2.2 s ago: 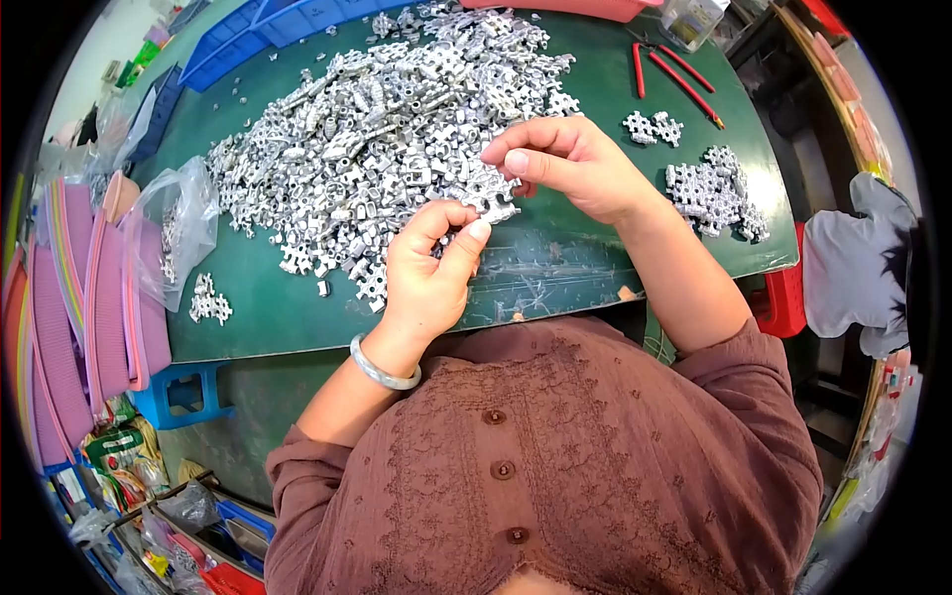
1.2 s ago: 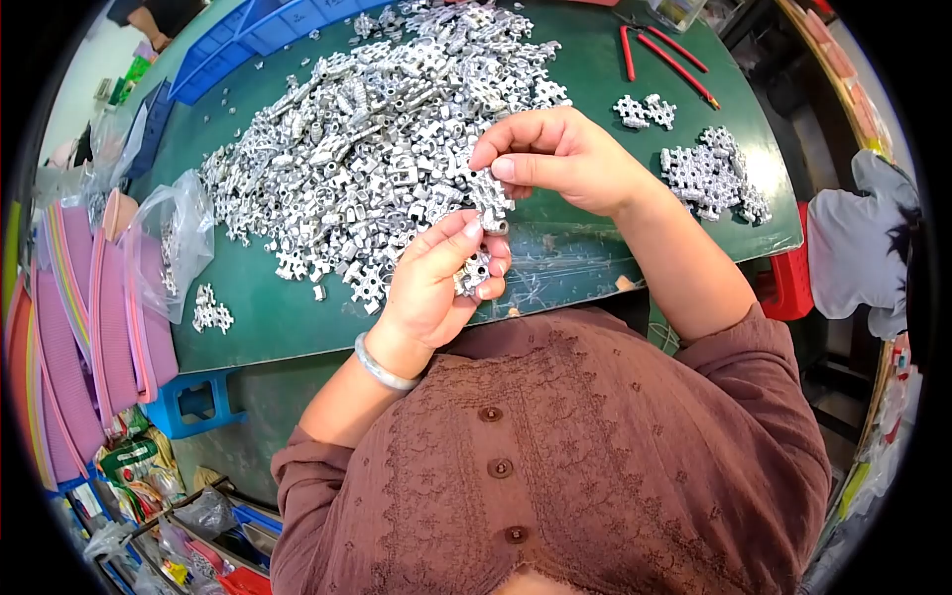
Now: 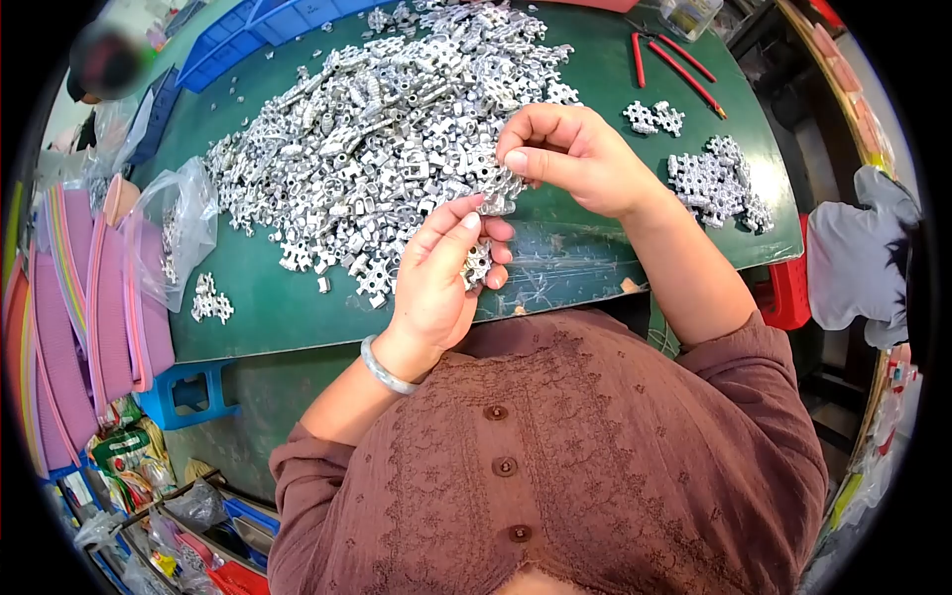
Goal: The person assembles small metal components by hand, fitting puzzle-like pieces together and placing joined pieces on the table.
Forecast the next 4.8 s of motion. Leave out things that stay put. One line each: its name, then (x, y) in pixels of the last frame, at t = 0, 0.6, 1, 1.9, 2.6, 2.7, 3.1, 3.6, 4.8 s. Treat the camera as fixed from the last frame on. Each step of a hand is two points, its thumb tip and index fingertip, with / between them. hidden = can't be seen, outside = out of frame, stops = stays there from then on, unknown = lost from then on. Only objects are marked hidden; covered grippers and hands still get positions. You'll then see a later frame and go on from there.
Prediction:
silver puzzle-shaped metal piece: (500, 192) (508, 196) (501, 196) (480, 253) hidden hidden hidden hidden hidden
silver puzzle-shaped metal piece: hidden hidden hidden hidden (496, 155) (486, 154) (482, 171) (499, 187) (498, 188)
left hand: (468, 216)/(487, 206) (487, 221)/(499, 210) (486, 217)/(493, 214) (441, 225)/(479, 208) (469, 220)/(474, 207) (473, 213)/(479, 203) (473, 201)/(473, 197) (483, 215)/(489, 217) (480, 215)/(493, 218)
right hand: (513, 159)/(511, 162) (510, 160)/(510, 165) (516, 151)/(500, 160) (514, 155)/(496, 131) (504, 158)/(510, 149) (503, 153)/(507, 148) (507, 156)/(503, 155) (506, 151)/(490, 150) (511, 152)/(494, 153)

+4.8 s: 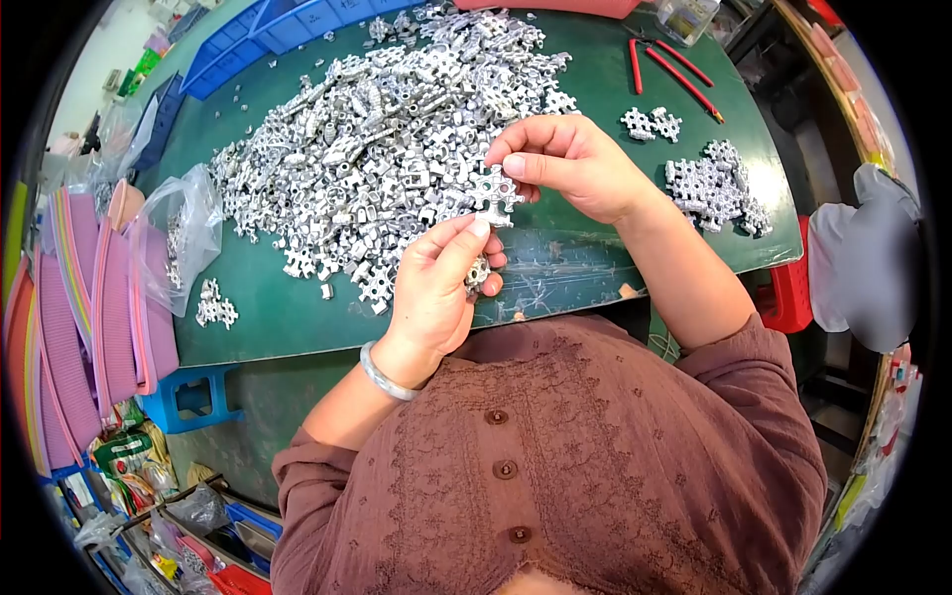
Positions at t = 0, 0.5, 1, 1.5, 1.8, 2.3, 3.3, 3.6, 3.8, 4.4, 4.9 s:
handful of silver metal pieces: (476, 274) (469, 270) (466, 269) (467, 268) (467, 264) (473, 269) (471, 278) (406, 279) (291, 267) hidden hidden
silver puzzle-shaped metal piece: (495, 196) (487, 200) (484, 201) (485, 203) (487, 201) (491, 208) (493, 239) hidden hidden hidden hidden
clear plastic bag of metal parts: (176, 239) (176, 239) (176, 239) (176, 239) (176, 239) (176, 239) (176, 239) (176, 239) (176, 239) (177, 229) (175, 212)
left hand: (478, 224)/(491, 226) (460, 215)/(489, 227) (458, 215)/(488, 229) (453, 209)/(479, 217) (449, 206)/(482, 218) (453, 208)/(488, 222) (448, 214)/(500, 204) (384, 247)/(415, 216) (266, 246)/(281, 216) (187, 209)/(164, 199) (142, 204)/(136, 202)
right hand: (508, 162)/(491, 162) (507, 167)/(505, 169) (507, 165)/(506, 170) (503, 171)/(509, 175) (504, 170)/(509, 175) (503, 173)/(510, 181) (498, 197)/(497, 207) (514, 145)/(507, 137) (511, 136)/(507, 127) (517, 126)/(505, 101) (513, 140)/(518, 122)

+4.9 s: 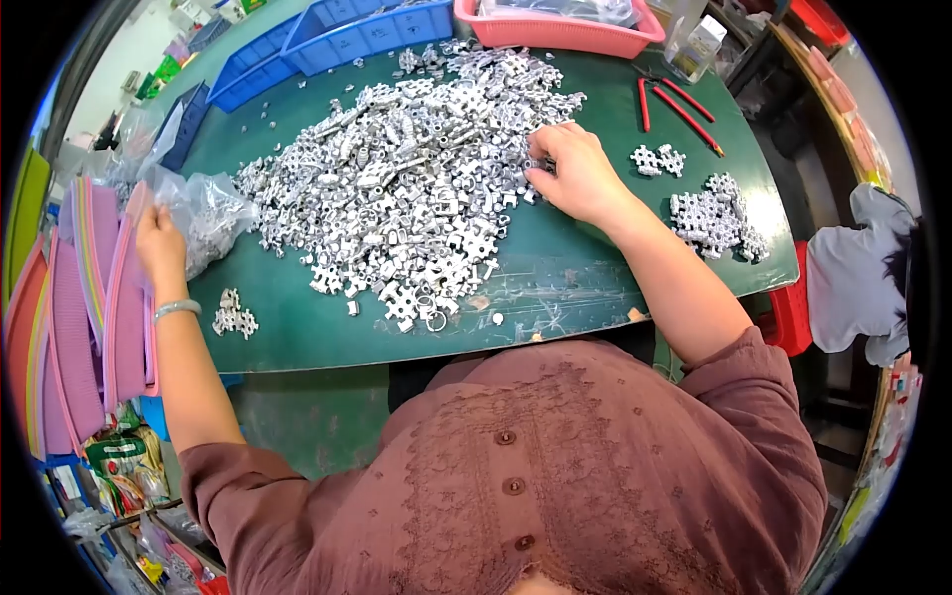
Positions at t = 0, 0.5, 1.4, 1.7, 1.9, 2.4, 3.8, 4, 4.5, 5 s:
left hand: (168, 206)/(161, 203) (363, 226)/(361, 199) (497, 251)/(503, 249) (495, 254)/(501, 242) (498, 254)/(506, 242) (498, 249)/(502, 235) (477, 241)/(506, 249) (476, 242)/(503, 246) (491, 254)/(482, 222) (497, 260)/(485, 226)
right hand: (534, 174)/(540, 157) (517, 211)/(512, 144) (519, 214)/(500, 209) (522, 210)/(504, 205) (526, 209)/(508, 210) (522, 204)/(511, 205) (524, 197)/(510, 206) (524, 206)/(509, 206) (528, 209)/(518, 206) (529, 217)/(514, 201)

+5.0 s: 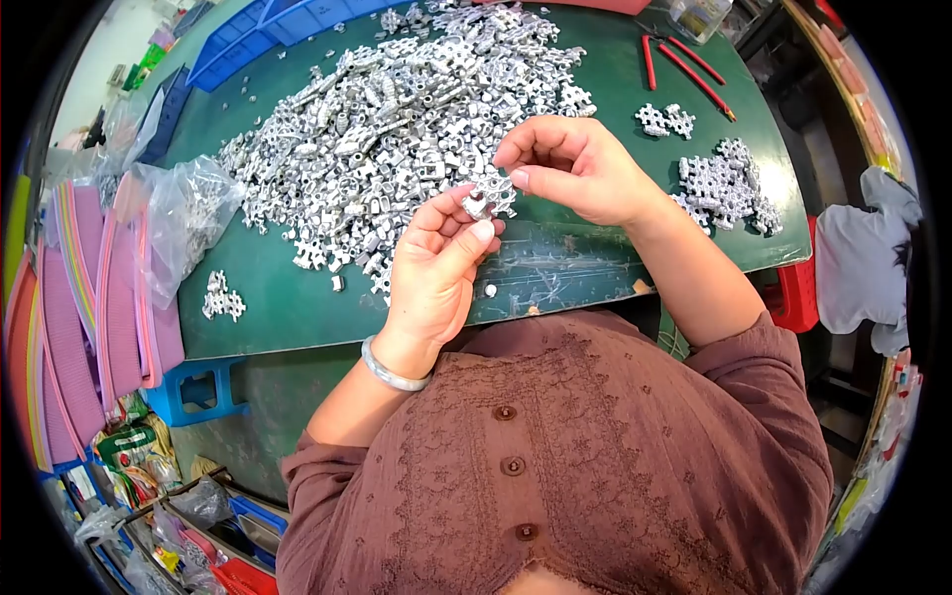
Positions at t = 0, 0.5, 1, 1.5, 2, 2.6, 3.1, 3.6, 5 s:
silver puzzle-shaped metal piece: (491, 195) (484, 204) (483, 219) (436, 270) (421, 271) (456, 263) (463, 270) stops
silver puzzle-shaped metal piece: hidden hidden hidden (467, 203) (473, 193) (468, 211) (479, 236) (482, 208) (492, 199)
left hand: (486, 228)/(472, 190) (484, 234)/(470, 203) (471, 240)/(469, 224) (419, 249)/(423, 244) (456, 244)/(453, 225) (449, 207)/(471, 206) (467, 213)/(491, 218) (452, 218)/(484, 241) (455, 216)/(476, 220)
right hand: (521, 179)/(503, 162) (516, 182)/(499, 162) (515, 162)/(498, 152) (493, 208)/(469, 179) (493, 208)/(489, 178) (504, 226)/(475, 181) (502, 213)/(484, 204) (505, 190)/(494, 180) (515, 174)/(494, 154)

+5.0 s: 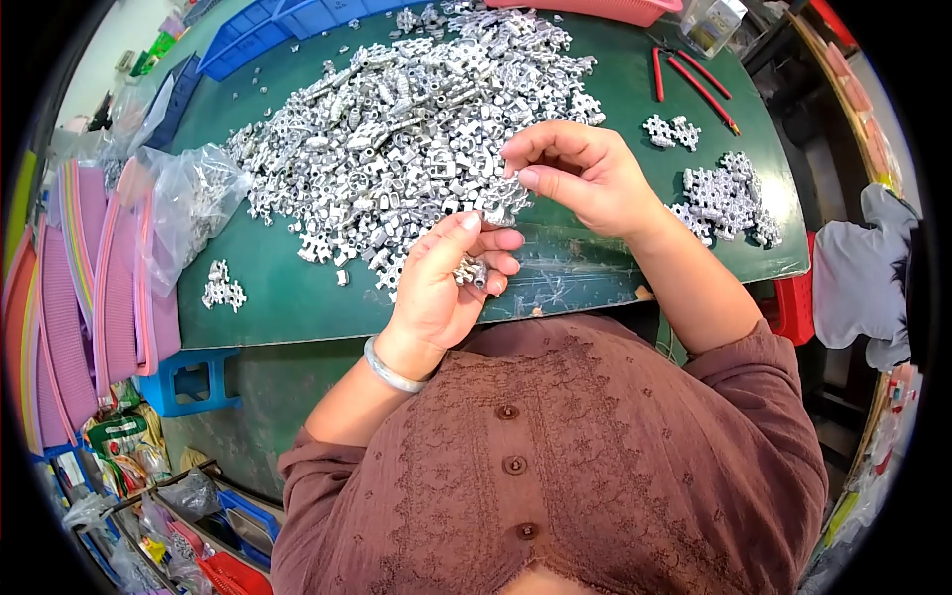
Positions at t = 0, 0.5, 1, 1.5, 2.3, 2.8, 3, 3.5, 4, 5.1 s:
silver puzzle-shaped metal piece: (470, 272) (473, 269) (451, 253) (454, 253) (413, 307) (371, 305) (369, 295) hidden hidden hidden
silver puzzle-shaped metal piece: (504, 199) (504, 203) (501, 204) (497, 206) (422, 297) hidden hidden hidden hidden hidden
silver puzzle-shaped metal piece: hidden hidden hidden hidden hidden (356, 198) (355, 203) (416, 217) (436, 220) hidden
left hand: (466, 215)/(486, 219) (481, 226)/(480, 214) (491, 234)/(478, 205) (499, 238)/(480, 219) (413, 272)/(421, 265) (362, 255)/(367, 256) (354, 240)/(369, 236) (422, 239)/(405, 226) (434, 240)/(417, 219) (449, 228)/(428, 222)
right hand: (528, 176)/(509, 155) (531, 182)/(512, 168) (529, 185)/(503, 159) (529, 182)/(497, 136) (440, 183)/(422, 165) (372, 207)/(376, 194) (378, 202)/(373, 188) (440, 196)/(424, 164) (451, 187)/(440, 191) (449, 180)/(447, 199)

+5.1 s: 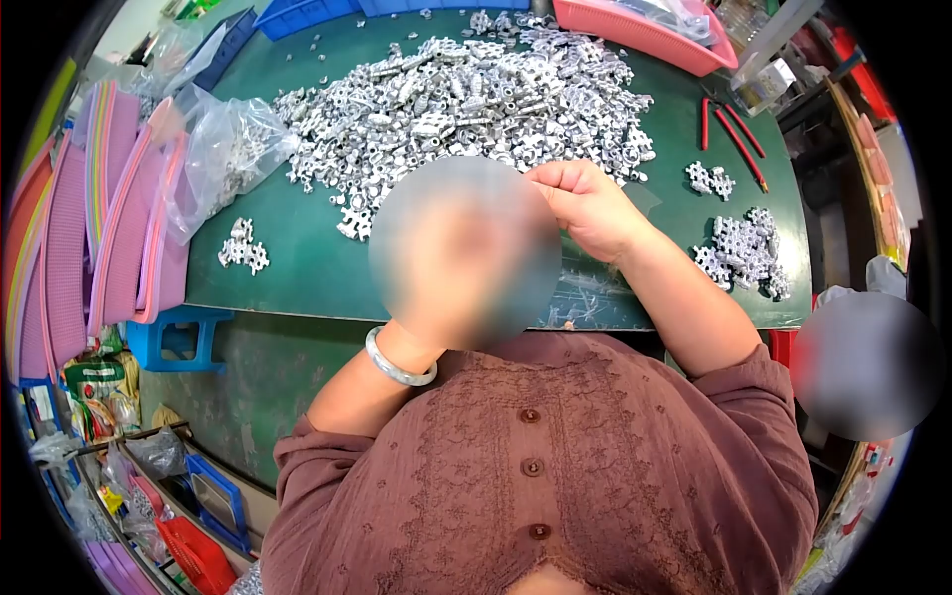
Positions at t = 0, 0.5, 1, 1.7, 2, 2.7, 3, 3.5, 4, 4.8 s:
silver puzzle-shaped metal piece: hidden hidden hidden (498, 190) (498, 193) (502, 195) (505, 198) stops
left hand: (522, 229)/(504, 219) (528, 227)/(509, 215) (486, 202)/(489, 183) (471, 197)/(480, 175) (467, 197)/(480, 177) (475, 202)/(485, 182) (481, 202)/(488, 183) (494, 204)/(495, 185) (503, 202)/(508, 186) (500, 210)/(499, 202)
right hand: (521, 184)/(513, 202) (520, 189)/(517, 212) (532, 177)/(523, 188) (532, 185)/(515, 182) (533, 186)/(515, 181) (531, 188)/(514, 183) (531, 188)/(513, 186) (527, 193)/(507, 194) (526, 198)/(505, 193) (524, 186)/(511, 199)

